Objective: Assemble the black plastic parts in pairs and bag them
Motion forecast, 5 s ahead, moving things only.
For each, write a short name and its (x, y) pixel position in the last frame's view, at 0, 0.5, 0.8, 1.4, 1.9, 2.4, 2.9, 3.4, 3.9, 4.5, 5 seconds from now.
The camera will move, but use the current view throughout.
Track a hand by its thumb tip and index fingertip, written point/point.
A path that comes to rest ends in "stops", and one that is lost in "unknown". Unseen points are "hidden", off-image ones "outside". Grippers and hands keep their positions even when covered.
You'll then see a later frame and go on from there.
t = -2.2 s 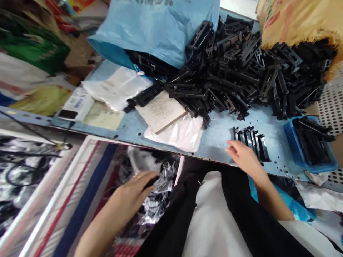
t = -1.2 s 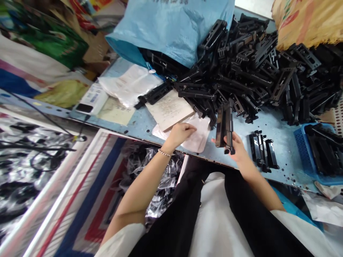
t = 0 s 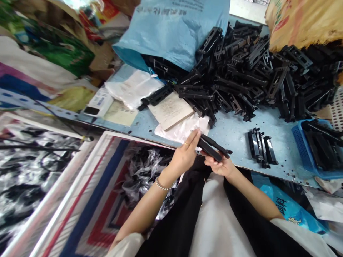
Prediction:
black plastic part pair: (213, 148) (166, 166) hidden hidden hidden hidden hidden hidden hidden hidden hidden
black plastic part pair: (256, 145) (256, 145) (247, 137) (232, 142) (205, 137) (203, 134) (140, 158) hidden hidden hidden hidden
black plastic part pair: (269, 150) (269, 150) (269, 150) (269, 150) (269, 150) (269, 150) (267, 148) (245, 141) (228, 139) (204, 136) (186, 152)
small clear plastic bag: (195, 129) (161, 157) hidden hidden hidden hidden hidden hidden hidden hidden hidden
small clear plastic bag: hidden hidden hidden (196, 132) (195, 128) (201, 132) (131, 156) hidden hidden hidden hidden
small clear plastic bag: hidden hidden hidden hidden hidden hidden hidden (197, 131) (194, 133) (200, 130) (185, 145)
left hand: (191, 149)/(201, 133) (170, 175)/(178, 164) (162, 151)/(162, 151) (195, 132)/(191, 135) (185, 130)/(190, 130) (209, 159)/(221, 147) (146, 163)/(150, 160) (197, 133)/(197, 136) (187, 131)/(191, 131) (203, 155)/(215, 141) (181, 171)/(188, 165)
right hand: (211, 151)/(205, 153) (232, 152)/(227, 146) (246, 144)/(245, 137) (238, 150)/(238, 145) (208, 146)/(210, 150) (210, 144)/(207, 147) (267, 150)/(267, 144) (246, 148)/(244, 146) unknown

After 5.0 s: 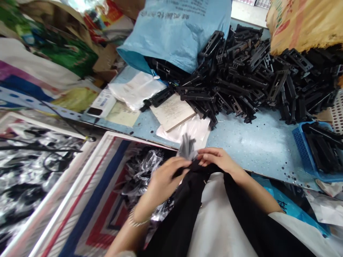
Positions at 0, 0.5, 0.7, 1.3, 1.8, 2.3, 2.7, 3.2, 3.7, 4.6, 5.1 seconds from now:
black plastic part pair: (208, 114) (216, 115) (230, 126) (243, 146) (237, 137) (255, 143) stops
black plastic part pair: hidden hidden hidden hidden hidden (254, 102) (259, 105) (254, 132) (238, 141) (231, 142) (259, 145)
black plastic part pair: hidden hidden hidden hidden hidden hidden hidden hidden hidden (236, 99) (227, 134)
left hand: (183, 172)/(189, 166) (167, 157)/(169, 154) (199, 153)/(204, 145) (245, 151)/(239, 149) (235, 137)/(230, 135) (224, 137)/(224, 126) (234, 125)/(235, 114) (242, 132)/(240, 131) (241, 137)/(237, 136) (223, 138)/(223, 129) (240, 133)/(236, 131)
right hand: (204, 154)/(200, 149) (222, 122)/(220, 123) (235, 134)/(225, 140) (245, 139)/(245, 142) (231, 151)/(231, 157) (239, 109)/(239, 106) (255, 112)/(254, 108) (244, 136)/(244, 131) (238, 134)/(240, 137) (242, 98)/(238, 94) (243, 130)/(238, 129)

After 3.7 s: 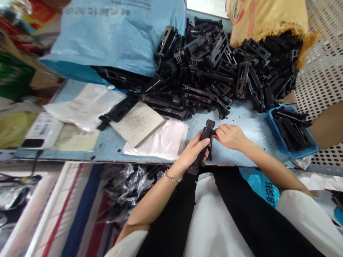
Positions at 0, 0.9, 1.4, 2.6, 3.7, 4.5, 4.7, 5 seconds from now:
black plastic part pair: (203, 146) (204, 145) (219, 148) stops
black plastic part pair: hidden (207, 96) (202, 135) (205, 146) (209, 145) stops
black plastic part pair: hidden hidden hidden (229, 106) (204, 136) (197, 145) (198, 145) (214, 139)
black plastic part pair: hidden hidden hidden hidden hidden (217, 94) (219, 89) (213, 113)
left hand: (211, 138)/(210, 136) (201, 140)/(199, 130) (209, 135)/(208, 131) (203, 140)/(198, 129) (205, 136)/(203, 127) (198, 140)/(192, 130) (196, 139)/(190, 129) (199, 130)/(203, 118)
right hand: (211, 134)/(216, 136) (211, 95)/(207, 91) (214, 130)/(211, 129) (225, 105)/(226, 98) (211, 123)/(211, 132) (224, 105)/(226, 103) (226, 100)/(228, 101) (218, 120)/(214, 133)

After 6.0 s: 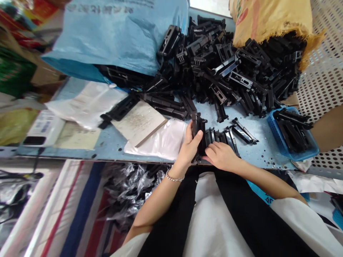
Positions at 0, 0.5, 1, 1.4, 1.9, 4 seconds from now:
black plastic part pair: (215, 140) (215, 140) (215, 140) (215, 140) (215, 140) (192, 125)
black plastic part pair: (198, 133) (190, 139) (192, 139) (186, 126) (177, 118) hidden
left hand: (201, 131)/(195, 121) (193, 139)/(187, 130) (191, 142)/(181, 131) (170, 140)/(168, 143) (157, 143)/(165, 140) (168, 139)/(169, 141)
right hand: (202, 155)/(208, 154) (243, 127)/(243, 129) (202, 158)/(201, 146) (192, 139)/(190, 139) (183, 129)/(180, 133) (190, 134)/(191, 136)

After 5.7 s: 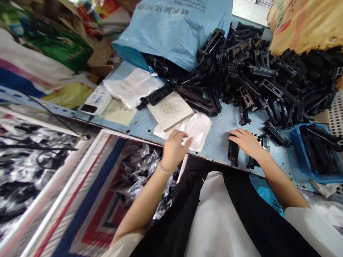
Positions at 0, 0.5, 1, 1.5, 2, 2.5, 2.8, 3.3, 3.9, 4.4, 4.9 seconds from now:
black plastic part pair: (252, 161) (252, 161) (252, 161) (252, 161) (252, 161) (252, 149) (238, 147) (211, 116) (208, 143) (210, 137) (140, 174)
black plastic part pair: (234, 150) (219, 114) (213, 132) (201, 146) (192, 140) hidden hidden hidden hidden hidden hidden
small clear plastic bag: hidden hidden hidden hidden hidden (190, 132) (197, 130) (195, 134) (196, 127) (205, 129) (130, 168)
left hand: (185, 139)/(184, 140) (194, 130)/(193, 134) (182, 132)/(190, 125) (191, 151)/(202, 139) (192, 169)/(201, 158) (154, 165)/(154, 166) (196, 135)/(195, 137) (192, 131)/(190, 131) (189, 145)/(200, 130) (201, 158)/(213, 149) (148, 178)/(151, 176)
right hand: (239, 140)/(230, 140) (218, 127)/(214, 130) (212, 141)/(209, 144) (203, 150)/(201, 153) (202, 161)/(198, 158) (255, 156)/(259, 153) (246, 152)/(246, 148) (211, 122)/(210, 127) (206, 145)/(202, 149) (211, 146)/(207, 148) (266, 147)/(259, 138)

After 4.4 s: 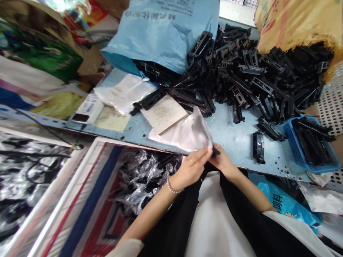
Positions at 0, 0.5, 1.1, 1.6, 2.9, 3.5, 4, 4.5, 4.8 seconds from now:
black plastic part pair: (259, 147) (260, 147) (235, 141) (204, 109) (211, 140) (217, 137) (200, 133) hidden hidden
black plastic part pair: (205, 137) (139, 179) hidden hidden hidden hidden hidden hidden hidden
black plastic part pair: (237, 112) (237, 112) (237, 112) (237, 112) (237, 112) (237, 112) (237, 112) (237, 114) (212, 137)
small clear plastic bag: (201, 129) (127, 173) hidden hidden hidden hidden hidden hidden hidden
small clear plastic bag: hidden (186, 134) (194, 132) (190, 136) (193, 122) (195, 125) (194, 130) hidden hidden
left hand: (198, 158)/(208, 148) (146, 183)/(149, 180) (193, 133)/(193, 136) (184, 132)/(187, 132) (193, 146)/(197, 130) (193, 145)/(201, 134) (203, 163)/(211, 151) (172, 178)/(166, 185) (215, 143)/(215, 133)
right hand: (207, 145)/(203, 148) (261, 143)/(254, 134) (243, 142)/(242, 142) (202, 123)/(199, 126) (213, 148)/(205, 148) (216, 146)/(209, 145) (208, 152)/(204, 150) (235, 122)/(236, 117) (220, 155)/(223, 138)

